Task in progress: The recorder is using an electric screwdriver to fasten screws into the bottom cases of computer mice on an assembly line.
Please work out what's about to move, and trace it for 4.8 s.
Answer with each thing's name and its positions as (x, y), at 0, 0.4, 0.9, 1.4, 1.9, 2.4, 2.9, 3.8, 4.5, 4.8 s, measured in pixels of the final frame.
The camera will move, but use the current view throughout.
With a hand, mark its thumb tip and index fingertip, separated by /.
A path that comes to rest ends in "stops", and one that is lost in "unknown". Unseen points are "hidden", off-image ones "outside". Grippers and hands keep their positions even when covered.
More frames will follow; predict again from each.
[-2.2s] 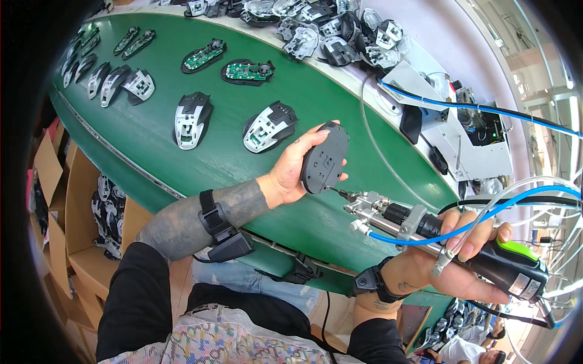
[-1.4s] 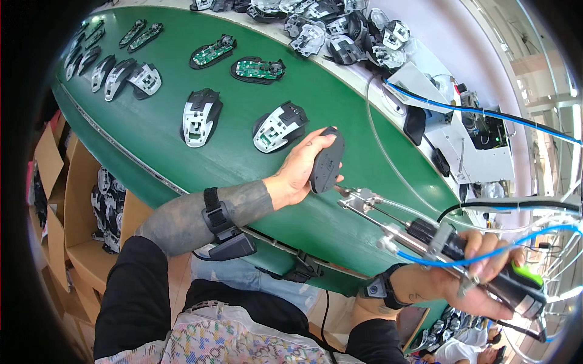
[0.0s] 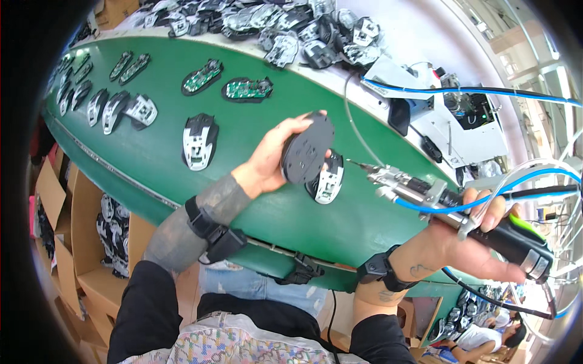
electric screwdriver: (469, 218) (469, 213) (466, 213) (475, 221) (473, 213) (466, 225) (449, 216) (430, 219) (483, 248) (481, 263)
black and white mouse: (308, 148) (318, 165) (315, 166) (309, 159) (315, 174) (288, 133) (277, 135) (275, 149) (319, 191) (319, 191)
black and white mouse: (199, 141) (199, 141) (199, 141) (199, 141) (199, 141) (199, 141) (199, 141) (199, 141) (269, 80) (275, 82)
left hand: (310, 124)/(327, 118) (323, 142)/(340, 135) (320, 141)/(338, 134) (312, 137)/(325, 132) (322, 150)/(341, 147) (291, 110)/(308, 103) (287, 112)/(306, 105) (296, 128)/(308, 124) (264, 102)/(277, 68) (266, 99)/(285, 69)
right hand: (519, 282)/(524, 203) (513, 281)/(518, 198) (514, 284)/(517, 201) (519, 297)/(529, 215) (521, 283)/(526, 198) (525, 297)/(528, 207) (521, 289)/(513, 192) (524, 296)/(514, 195) (516, 281)/(491, 218) (512, 293)/(488, 236)

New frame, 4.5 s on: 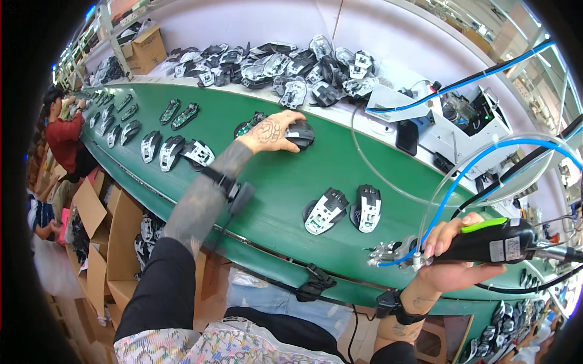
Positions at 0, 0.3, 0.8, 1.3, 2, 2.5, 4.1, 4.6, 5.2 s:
electric screwdriver: (465, 246) (468, 261) (466, 248) (460, 249) (454, 257) (466, 260) (471, 242) (464, 217) (438, 199)
black and white mouse: (296, 135) (302, 135) (300, 143) (299, 143) (299, 143) (299, 143) (316, 147) (316, 178) (310, 189)
black and white mouse: (198, 154) (198, 154) (198, 154) (199, 152) (261, 126) stops
black and white mouse: (171, 152) (171, 152) (171, 152) (171, 152) (171, 152) (183, 141) (202, 128) stops
left hand: (295, 151)/(303, 123) (297, 148)/(310, 122) (315, 156)/(315, 131) (220, 148)/(200, 141) (273, 138)/(276, 115) (196, 144)/(179, 127) (321, 163)/(328, 136) (317, 150)/(335, 149) (321, 169)/(339, 167)
right hand: (506, 274)/(467, 219) (507, 287)/(471, 236) (494, 275)/(468, 212) (480, 271)/(461, 217) (472, 279)/(456, 229) (482, 285)/(466, 236) (471, 260)/(473, 209) (503, 210)/(499, 183) (492, 196)/(479, 174)

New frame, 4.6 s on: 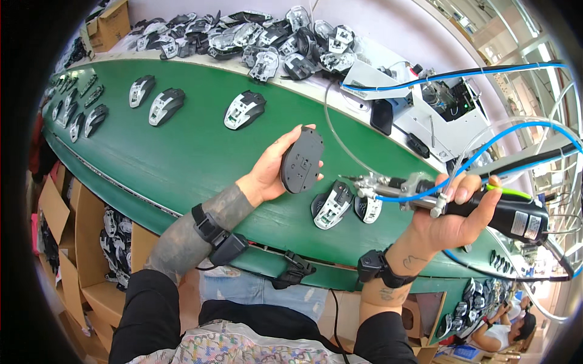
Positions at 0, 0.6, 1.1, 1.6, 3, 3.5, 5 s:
electric screwdriver: (460, 202) (436, 184) (445, 189) (442, 188) (414, 195) (417, 194) (444, 188)
black and white mouse: (302, 160) (298, 174) (297, 173) (304, 182) (280, 153) (282, 158) (319, 183)
black and white mouse: (245, 109) (245, 109) (245, 109) (245, 109) (245, 109) (245, 109) (275, 139)
left hand: (297, 130)/(315, 128) (302, 151)/(319, 147) (298, 148)/(312, 147) (306, 158)/(322, 158) (280, 130)/(297, 125) (282, 136)/(294, 132) (286, 153)/(284, 123)
right hand: (498, 197)/(494, 171) (490, 184)/(479, 162) (501, 197)/(494, 169) (490, 195)/(487, 163) (476, 195)/(465, 161) (476, 193)/(464, 154) (480, 172)/(468, 150)

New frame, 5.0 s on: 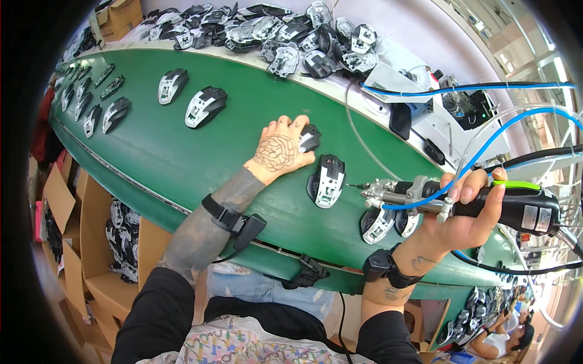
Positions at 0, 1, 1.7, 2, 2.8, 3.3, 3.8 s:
electric screwdriver: (469, 202) (468, 212) (466, 205) (462, 204) (445, 219) (451, 221) (438, 227)
black and white mouse: (303, 139) (334, 181) (326, 174) (327, 174) (306, 154) (299, 152) (313, 164)
left hand: (308, 152)/(307, 122) (333, 168)/(346, 153) (325, 157)/(337, 144) (325, 158)/(340, 143) (306, 136)/(319, 124) (300, 133)/(311, 126) (314, 147)/(324, 136)
right hand: (504, 190)/(494, 167) (516, 227)/(512, 203) (512, 216)/(507, 193) (510, 217)/(505, 193) (501, 230)/(495, 196) (509, 236)/(505, 197) (500, 247)/(497, 206)

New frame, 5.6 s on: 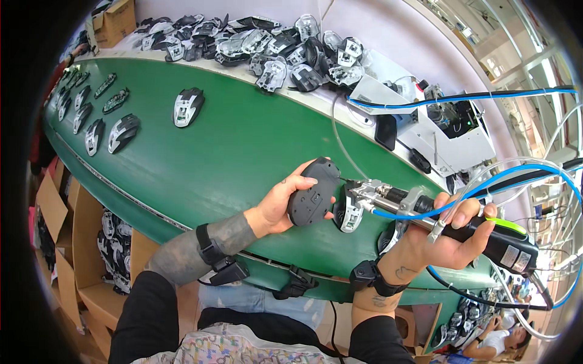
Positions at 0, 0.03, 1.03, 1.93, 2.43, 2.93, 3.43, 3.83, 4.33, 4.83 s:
electric screwdriver: (451, 223) (450, 223) (451, 227) (440, 226) (432, 224) (426, 229) (429, 236) (423, 234) (455, 208) (462, 201)
black and white mouse: (313, 192) (312, 193) (316, 199) (303, 181) (299, 166) (297, 168) (299, 175) (302, 180) (324, 173) (324, 173)
black and white mouse: (188, 106) (188, 106) (188, 106) (188, 106) (188, 106) (188, 106) (188, 106) (188, 106) (213, 113) (273, 136)
left hand: (311, 180)/(326, 161) (311, 179)/(327, 161) (317, 178)/(330, 171) (312, 161)/(316, 152) (297, 146)/(310, 138) (291, 148)/(309, 142) (297, 153)/(306, 147) (300, 160)/(311, 152) (229, 113)/(224, 91) (256, 116)/(272, 102)
right hand: (494, 230)/(492, 204) (494, 230)/(492, 205) (495, 237)/(495, 211) (484, 231)/(482, 209) (482, 235)/(478, 204) (480, 239)/(474, 206) (488, 251)/(485, 213) (476, 250)/(471, 211) (443, 195)/(416, 197) (451, 181)/(464, 170)

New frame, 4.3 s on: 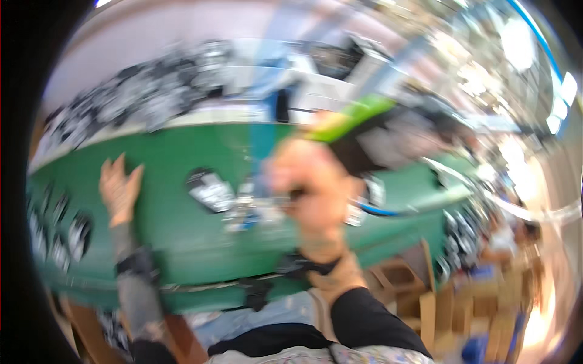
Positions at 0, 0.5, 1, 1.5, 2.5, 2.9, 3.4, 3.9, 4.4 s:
electric screwdriver: (342, 159) (351, 146) (359, 169) (373, 173) (363, 174) (373, 175) (358, 174) (366, 175) (373, 186)
black and white mouse: (118, 177) (160, 175) (215, 212) (211, 208) (211, 216) (196, 200) (197, 208) (190, 197) (180, 191)
left hand: (135, 168)/(122, 152) (145, 164)/(157, 141) (220, 204)/(228, 171) (219, 198)/(225, 169) (219, 207)/(231, 174) (199, 183)/(212, 164) (200, 190)/(217, 166) (193, 175)/(205, 160) (180, 170)/(191, 156)
right hand: (313, 154)/(285, 171) (311, 133)/(329, 111) (423, 160)/(400, 127) (441, 155)/(417, 133) (438, 171)/(418, 133) (442, 169)/(423, 130) (424, 161)/(408, 128) (439, 164)/(418, 125) (461, 179)/(436, 143)

